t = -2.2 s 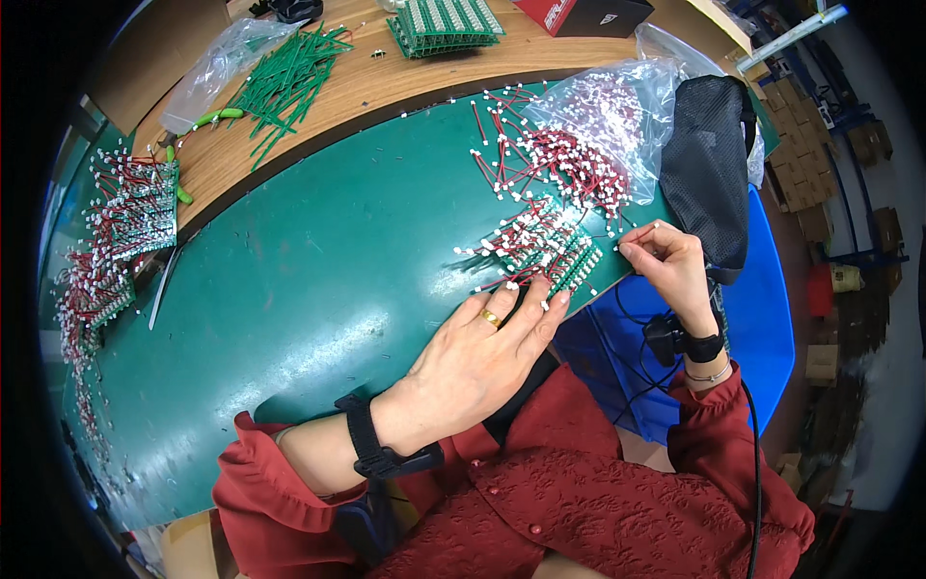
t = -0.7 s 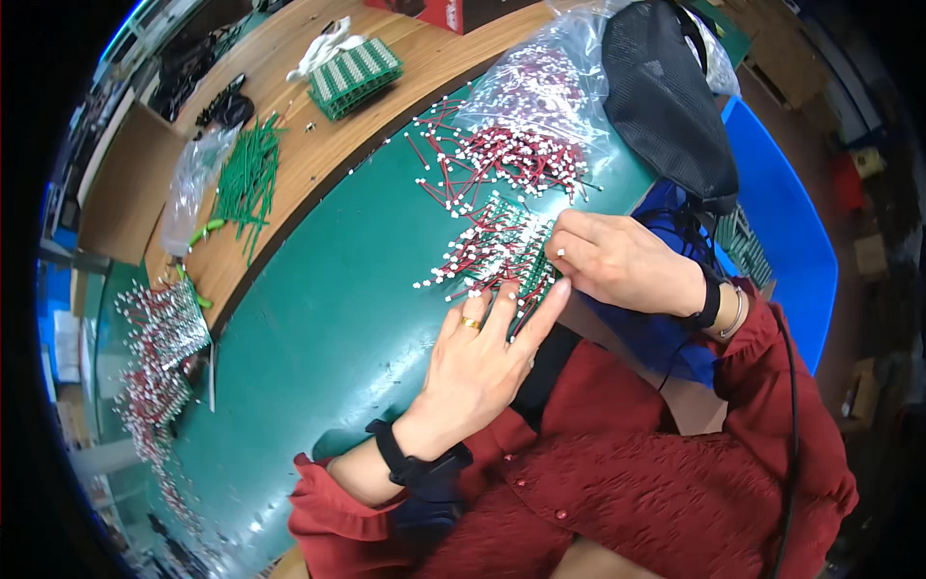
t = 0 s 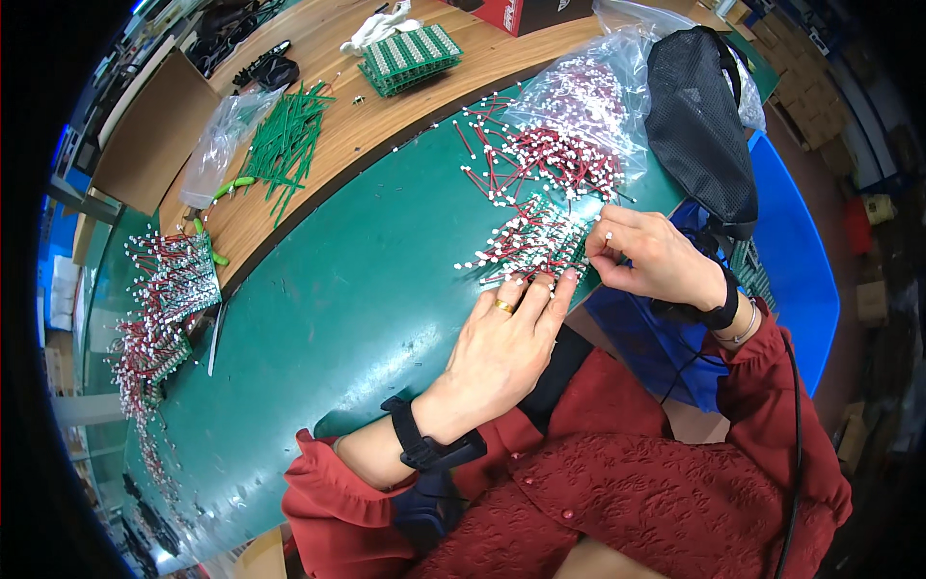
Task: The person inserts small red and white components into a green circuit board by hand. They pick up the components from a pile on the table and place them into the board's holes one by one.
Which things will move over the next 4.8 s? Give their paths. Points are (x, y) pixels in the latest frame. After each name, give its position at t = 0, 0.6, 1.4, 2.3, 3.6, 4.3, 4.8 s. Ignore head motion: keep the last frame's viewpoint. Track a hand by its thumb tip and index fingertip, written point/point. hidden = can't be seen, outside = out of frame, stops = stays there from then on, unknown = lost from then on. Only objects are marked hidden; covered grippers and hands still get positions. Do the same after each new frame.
red wire with white connectors: hidden hidden hidden (654, 220) (627, 224) (598, 239) (597, 246)
left hand: (541, 343)/(574, 273) (541, 343)/(573, 271) (538, 346)/(564, 272) (539, 346)/(569, 274) (541, 346)/(571, 273) (543, 336)/(568, 255) (549, 336)/(570, 256)
right hand: (599, 260)/(603, 253) (592, 254)/(596, 248) (627, 233)/(629, 225) (658, 227)/(657, 221) (619, 239)/(618, 233) (588, 255)/(592, 247) (593, 255)/(593, 250)

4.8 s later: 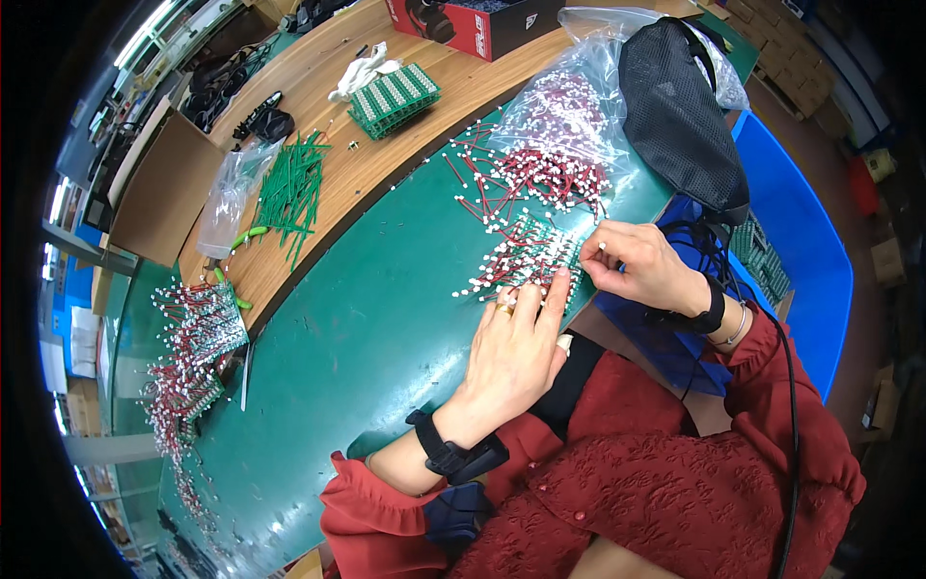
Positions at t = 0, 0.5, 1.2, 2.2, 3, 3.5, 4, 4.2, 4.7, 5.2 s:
red wire with white connectors: hidden hidden hidden (594, 206) (621, 198) (622, 213) (626, 216) (626, 217) (610, 279) (615, 244)
left hand: (558, 345)/(565, 267) (558, 346)/(565, 269) (549, 349)/(559, 277) (551, 353)/(561, 280) (551, 353)/(563, 282) (554, 354)/(567, 282) (557, 355)/(569, 283) (556, 354)/(568, 283) (554, 352)/(578, 285) (559, 349)/(559, 272)
right hand: (590, 263)/(589, 258) (592, 269)/(593, 260) (615, 225)/(616, 217) (603, 210)/(609, 208) (625, 214)/(624, 213) (620, 226)/(615, 220) (620, 232)/(619, 233) (617, 233)/(616, 236) (592, 284)/(591, 277) (604, 257)/(601, 252)

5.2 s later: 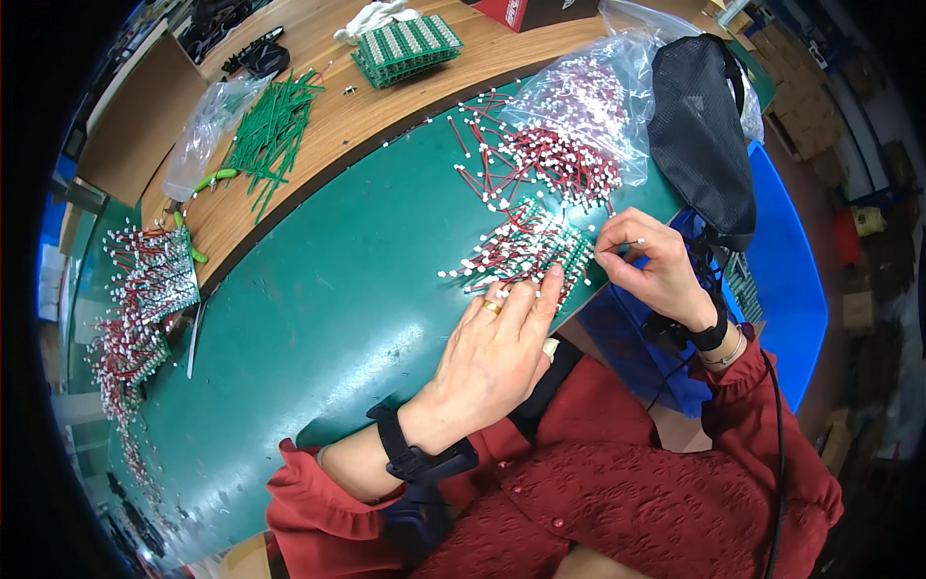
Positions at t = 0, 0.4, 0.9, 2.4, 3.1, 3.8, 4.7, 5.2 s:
green circuit board with red wires: (541, 250) (540, 249) (537, 252) (519, 257) (524, 252) (530, 253) stops
red wire with white connectors: hidden hidden hidden hidden (603, 211) (636, 213) (628, 213) (634, 209)
left hand: (541, 349)/(559, 267) (541, 351)/(563, 273) (539, 355)/(562, 276) (515, 352)/(556, 308) (514, 357)/(564, 305) (517, 356)/(563, 306) (528, 361)/(570, 305) (531, 356)/(571, 306)
right hand: (603, 258)/(603, 253) (596, 259)/(598, 251) (596, 261)/(600, 255) (575, 278)/(578, 264) (609, 219)/(613, 214) (642, 231)/(644, 222) (620, 226)/(616, 218) (623, 226)/(622, 224)

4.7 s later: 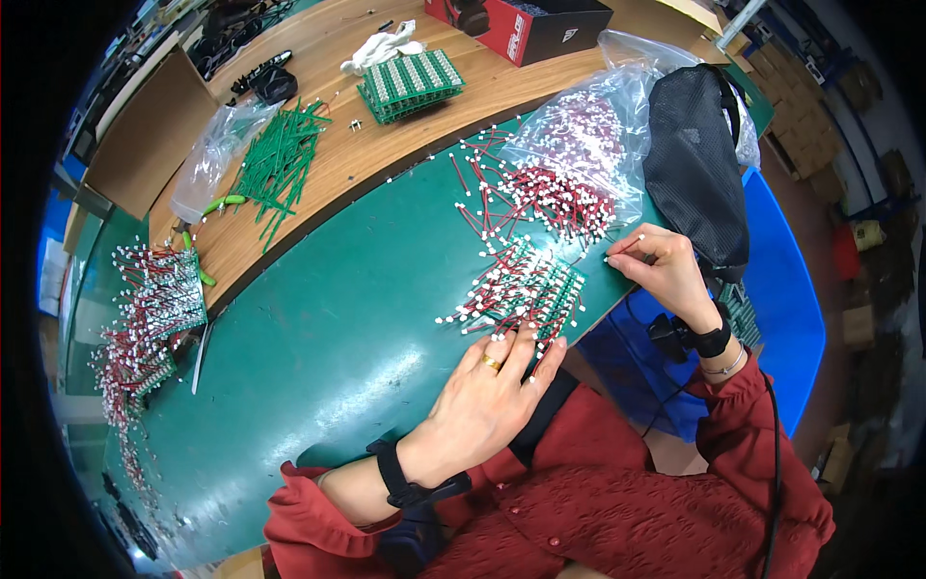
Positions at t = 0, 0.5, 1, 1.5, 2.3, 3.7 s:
red wire with white connectors: (624, 248) (629, 244) (612, 273) (609, 273) (571, 276) hidden
right hand: (615, 260)/(611, 252) (618, 260)/(617, 258) (595, 285)/(600, 281) (595, 283)/(600, 277) (587, 305)/(585, 294) (628, 260)/(620, 256)

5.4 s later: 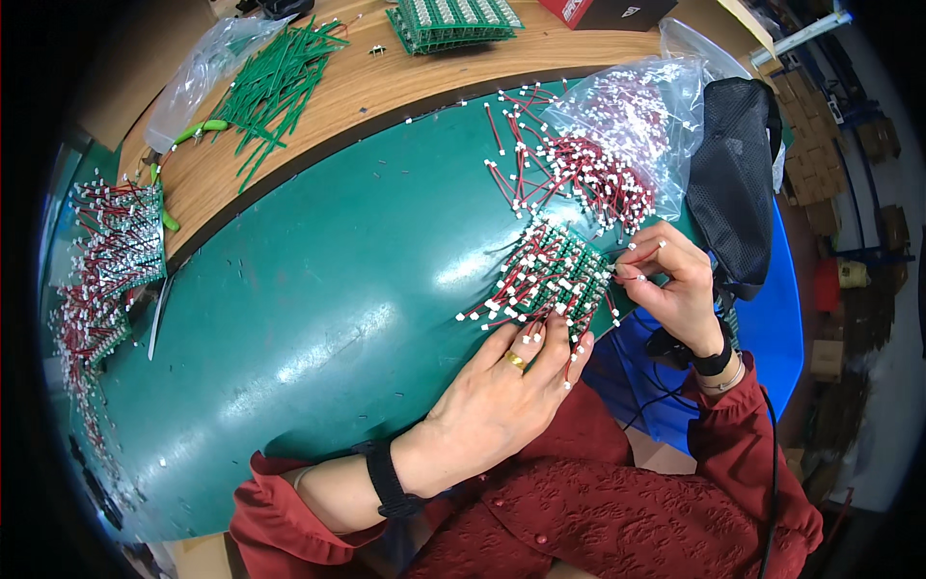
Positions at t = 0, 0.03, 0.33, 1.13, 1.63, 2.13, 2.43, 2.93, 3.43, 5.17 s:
green circuit board with red wires: (558, 275) (558, 275) (558, 274) (550, 273) (538, 266) (180, 370) (120, 406) (124, 421) stops
left hand: (546, 385)/(574, 333) (546, 385)/(574, 333) (546, 384)/(586, 336) (548, 382)/(597, 322) (520, 293)/(499, 271) (185, 405)/(180, 412) (128, 421)/(124, 426) (345, 197)/(333, 149) (205, 391)/(173, 344) (493, 531)/(475, 537)
right hand: (621, 270)/(628, 264) (621, 270)/(628, 264) (624, 270)/(627, 262) (613, 278)/(613, 269) (595, 250)/(603, 251) (592, 250)/(604, 255) (589, 250)/(601, 253) (583, 270)/(595, 267) (581, 289)/(593, 283) (576, 235)/(585, 234)

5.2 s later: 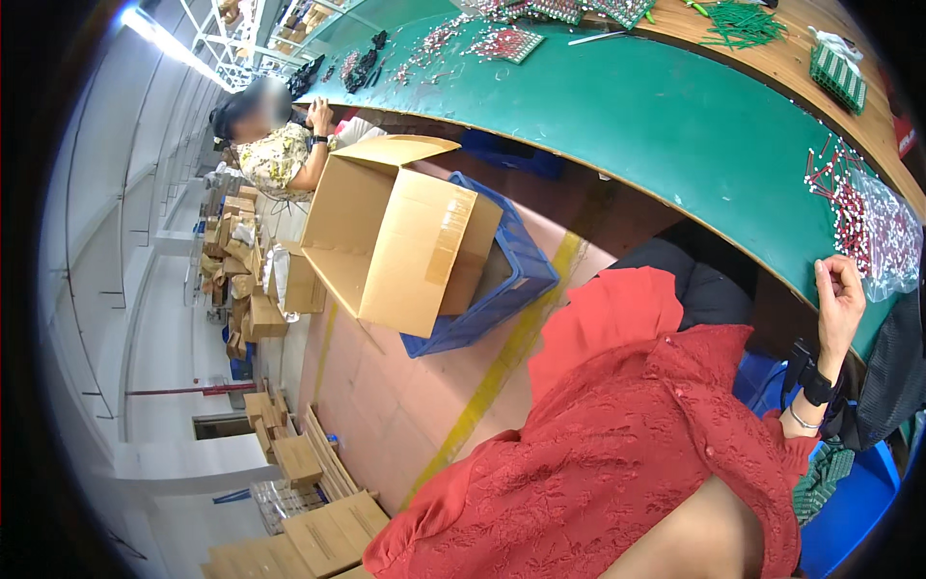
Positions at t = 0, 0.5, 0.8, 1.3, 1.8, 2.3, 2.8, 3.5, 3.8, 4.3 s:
green circuit board with white sockets: (839, 72) (839, 72) (839, 72) (839, 72) (839, 72) (835, 41) (751, 200) (774, 213) stops
left hand: (546, 370)/(531, 361) (522, 351)/(512, 348) (477, 326)/(467, 324) (570, 120)/(545, 108) (809, 97)/(840, 60) (825, 75)/(828, 18) (718, 217)/(778, 169) (723, 219)/(781, 183) (736, 224)/(786, 178) (736, 226)/(788, 179)
right hand: (821, 264)/(824, 272) (817, 271)/(821, 277) (807, 275)/(812, 278) (796, 276)/(802, 278) (797, 276)/(803, 280) (803, 276)/(808, 283) (820, 281)/(826, 280) (856, 279)/(860, 238) (868, 245)/(870, 234) (842, 244)/(849, 214)

